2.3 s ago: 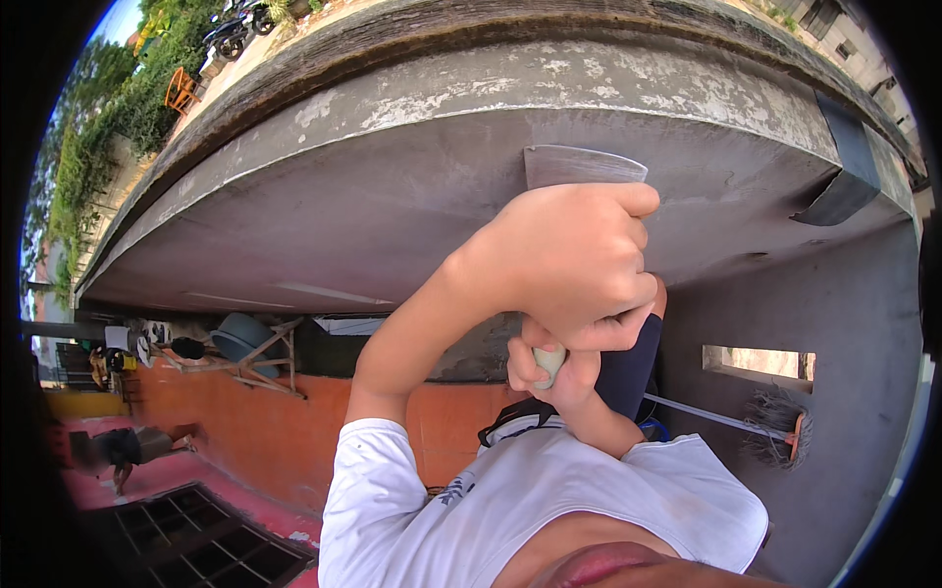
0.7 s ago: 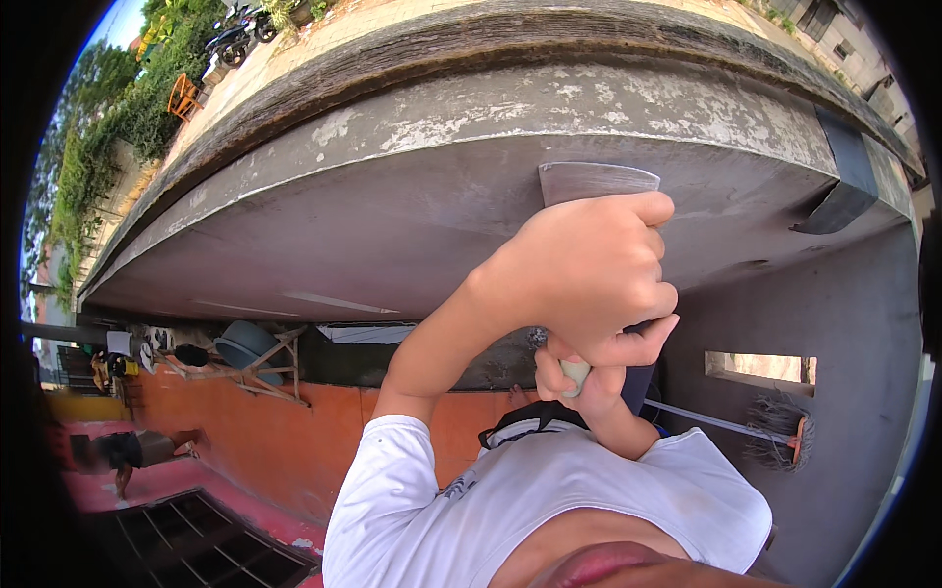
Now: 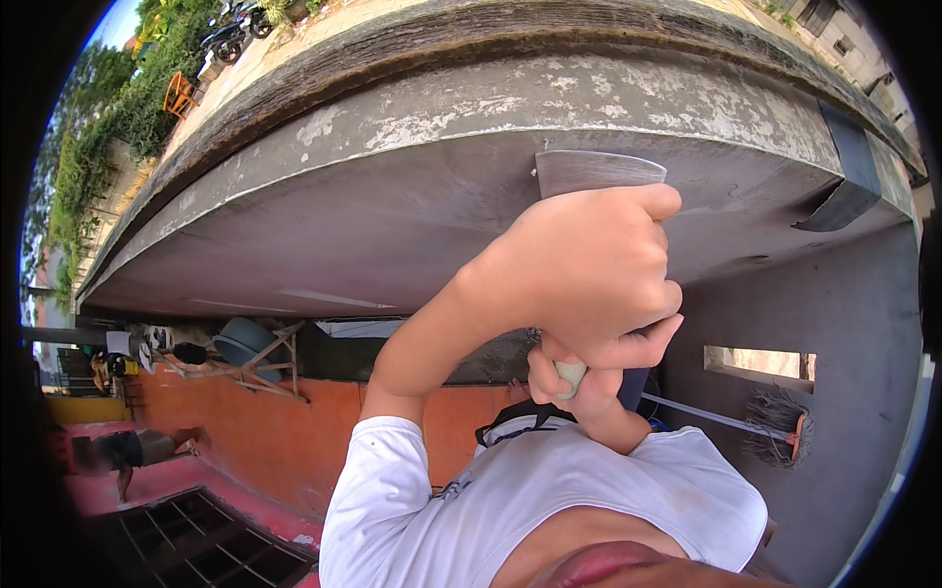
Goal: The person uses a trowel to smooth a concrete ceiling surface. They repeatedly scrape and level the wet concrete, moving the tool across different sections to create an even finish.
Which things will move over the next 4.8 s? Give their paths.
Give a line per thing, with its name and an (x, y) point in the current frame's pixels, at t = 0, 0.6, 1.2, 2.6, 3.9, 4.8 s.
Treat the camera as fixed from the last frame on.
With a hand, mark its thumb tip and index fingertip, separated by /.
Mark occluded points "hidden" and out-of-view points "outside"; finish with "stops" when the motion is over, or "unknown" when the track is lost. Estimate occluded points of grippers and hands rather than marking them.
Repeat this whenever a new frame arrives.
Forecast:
metal scraper trowel with pale handle: (592, 185) (612, 234) (520, 420) (631, 419) (620, 371) (649, 241)
left hand: (655, 328)/(611, 303) (659, 318)/(628, 304) (520, 419)/(525, 412) (671, 176)/(628, 89) (637, 360)/(654, 324) (683, 241)/(690, 271)
right hand: (601, 324)/(552, 329) (618, 324)/(591, 320) (526, 429)/(523, 412) (633, 435)/(630, 419) (627, 424)/(631, 364) (635, 323)/(645, 264)

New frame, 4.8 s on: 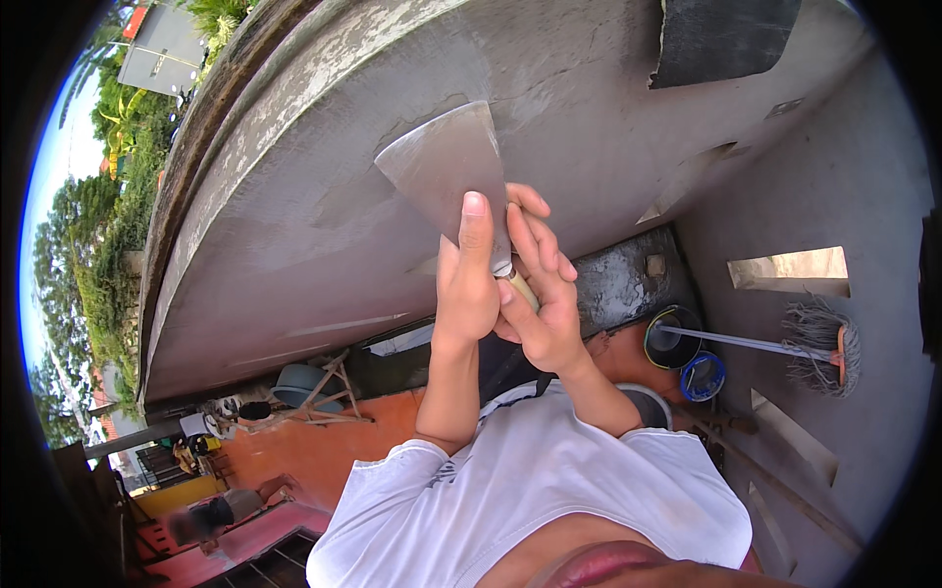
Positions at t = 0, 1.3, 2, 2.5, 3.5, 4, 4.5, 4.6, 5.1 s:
metal scraper trowel with pale handle: (464, 198) (456, 207) (456, 201) (462, 186) (468, 180) (459, 142) (469, 152) (480, 184) (487, 188)
left hand: (461, 189)/(539, 209) (466, 203)/(530, 218) (471, 195)/(535, 218) (476, 177)/(541, 207) (470, 167)/(538, 198) (464, 132)/(544, 170) (465, 139)/(543, 174) (476, 173)/(539, 201) (483, 177)/(546, 203)
right hand: (498, 289)/(504, 218) (501, 298)/(502, 221) (503, 298)/(498, 225) (509, 289)/(504, 209) (510, 281)/(508, 200) (515, 267)/(517, 182) (514, 259)/(522, 171) (518, 275)/(520, 201) (525, 279)/(519, 211)

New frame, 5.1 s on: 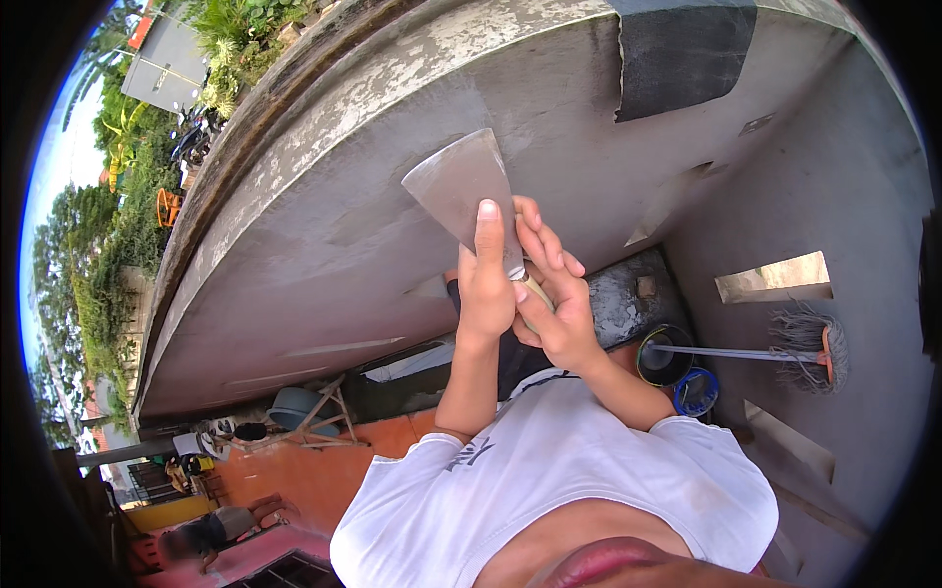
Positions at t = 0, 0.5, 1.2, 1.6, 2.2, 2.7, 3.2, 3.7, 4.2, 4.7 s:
metal scraper trowel with pale handle: (480, 210) (475, 214) (462, 201) (454, 181) (455, 171) (445, 171) (447, 153) (460, 173) (474, 166) (472, 175)
left hand: (477, 200)/(531, 222) (475, 203)/(528, 223) (465, 188)/(522, 212) (464, 175)/(522, 206) (467, 164)/(526, 201) (447, 157)/(512, 189) (449, 141)/(517, 171) (460, 161)/(522, 191) (477, 148)/(542, 183) (475, 150)/(539, 182)
right hand: (514, 290)/(508, 231) (512, 287)/(508, 221) (505, 284)/(498, 220) (497, 281)/(495, 214) (498, 269)/(492, 199) (488, 266)/(484, 193) (495, 262)/(488, 185) (496, 271)/(493, 195) (519, 262)/(519, 182) (511, 262)/(513, 180)

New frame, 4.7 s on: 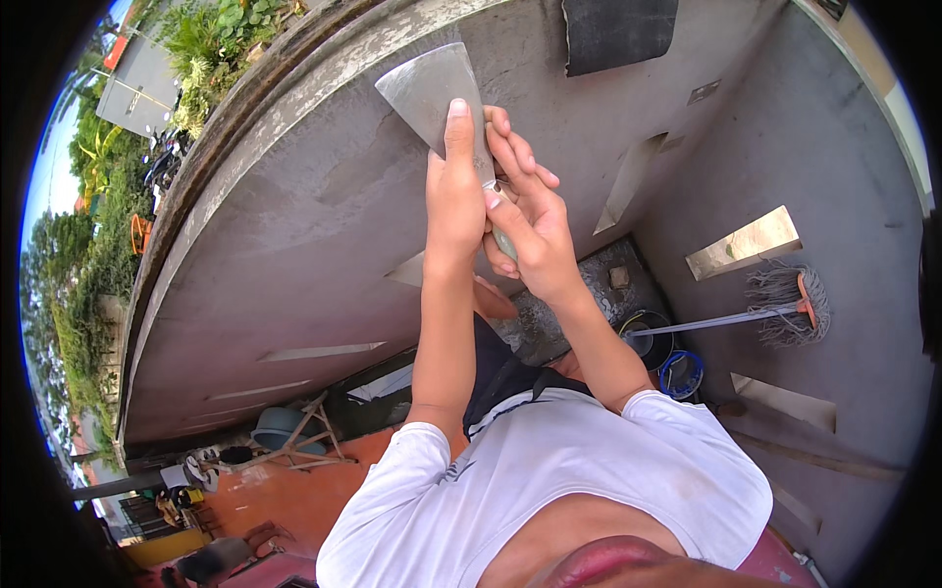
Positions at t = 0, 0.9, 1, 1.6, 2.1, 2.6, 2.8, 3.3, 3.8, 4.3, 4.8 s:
metal scraper trowel with pale handle: (449, 122) (442, 145) (444, 140) (429, 109) (454, 134) (547, 232) (604, 317) (611, 313) (560, 264) (417, 268) (421, 195)
left hand: (452, 97)/(506, 125) (443, 106)/(497, 127) (448, 109)/(499, 130) (440, 93)/(494, 118) (457, 107)/(507, 134) (511, 193)/(510, 200) (453, 151)/(432, 89) (523, 129)/(499, 58) (560, 310)/(562, 289) (448, 319)/(436, 294) (429, 273)/(414, 243)
right hand: (487, 195)/(483, 131) (483, 201)/(474, 137) (485, 205)/(475, 142) (477, 196)/(465, 133) (486, 207)/(482, 145) (555, 270)/(562, 232) (607, 337)/(614, 318) (612, 331)/(607, 335) (567, 263)/(557, 269) (426, 266)/(432, 287) (435, 198)/(436, 232)

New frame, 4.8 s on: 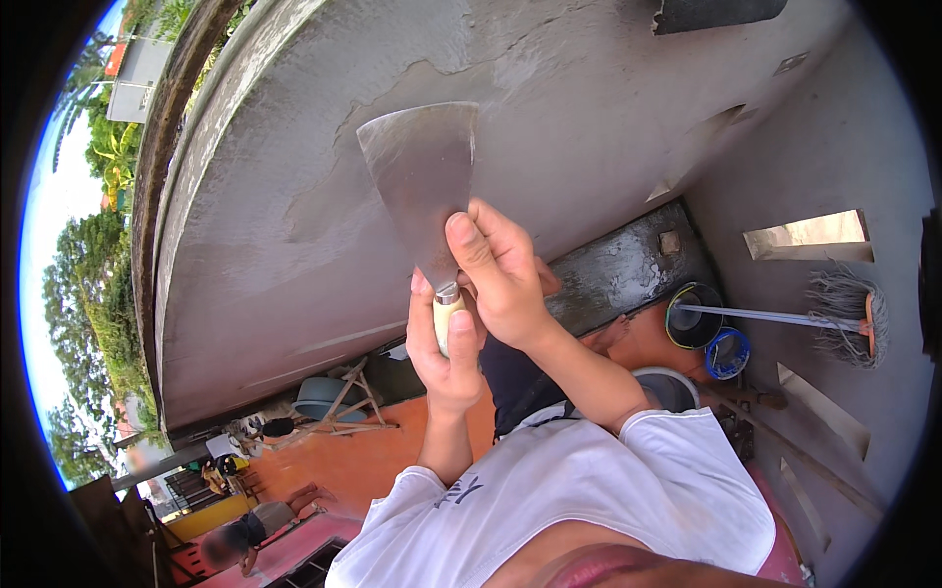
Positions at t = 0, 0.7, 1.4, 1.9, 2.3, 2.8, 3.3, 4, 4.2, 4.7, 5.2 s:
metal scraper trowel with pale handle: (433, 210) (419, 207) (391, 231) (384, 224) (382, 226) (385, 220) (397, 216) (397, 217) (392, 204) (410, 202) (397, 197)
left hand: (451, 316)/(432, 265) (480, 319)/(492, 281) (466, 336)/(456, 288) (451, 329)/(437, 282) (451, 331)/(425, 281) (461, 333)/(421, 299) (470, 336)/(437, 292) (466, 330)/(440, 277) (460, 327)/(446, 277) (461, 317)/(467, 276) (471, 326)/(470, 282)
right hand: (450, 224)/(456, 264) (452, 219)/(486, 254) (435, 230)/(469, 268) (423, 207)/(440, 245) (410, 196)/(414, 228) (424, 182)/(403, 209) (436, 181)/(400, 199) (429, 185)/(404, 209) (430, 177)/(400, 205) (436, 176)/(409, 203) (423, 172)/(401, 192)

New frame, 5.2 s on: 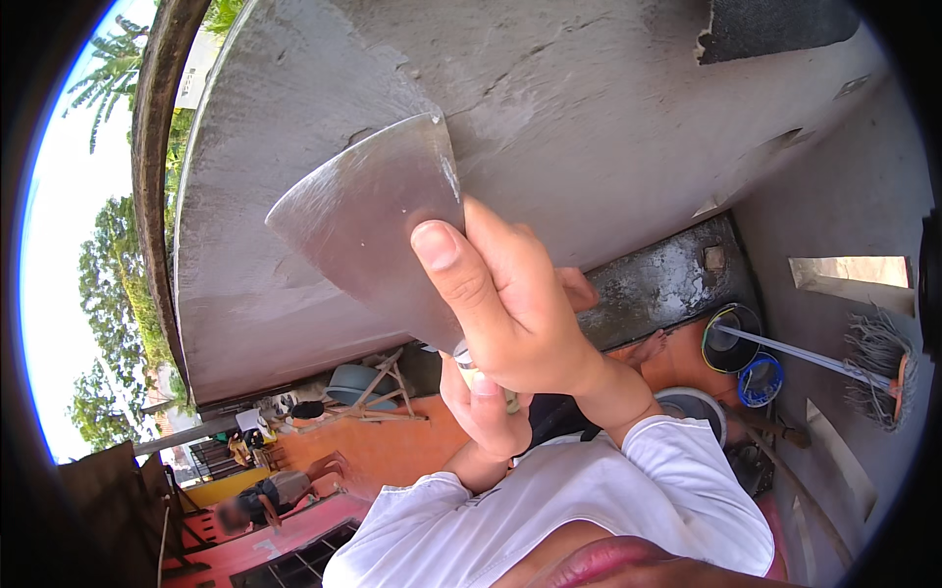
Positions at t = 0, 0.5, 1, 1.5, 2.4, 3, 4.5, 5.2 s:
metal scraper trowel with pale handle: (400, 245) (355, 248) (397, 247) (395, 227) (468, 198) (447, 336) (410, 229) (375, 219)
left hand: (477, 382)/(486, 326) (463, 391)/(494, 341) (476, 387)/(517, 365) (492, 382)/(515, 328) (528, 308)/(557, 278) (466, 393)/(488, 379) (463, 351)/(488, 303) (443, 362)/(471, 312)
right hand: (414, 239)/(400, 248) (401, 246)/(387, 250) (418, 243)/(406, 255) (422, 226)/(406, 236) (466, 174)/(454, 201) (528, 20)/(616, 51) (438, 209)/(416, 253) (418, 202)/(432, 269)

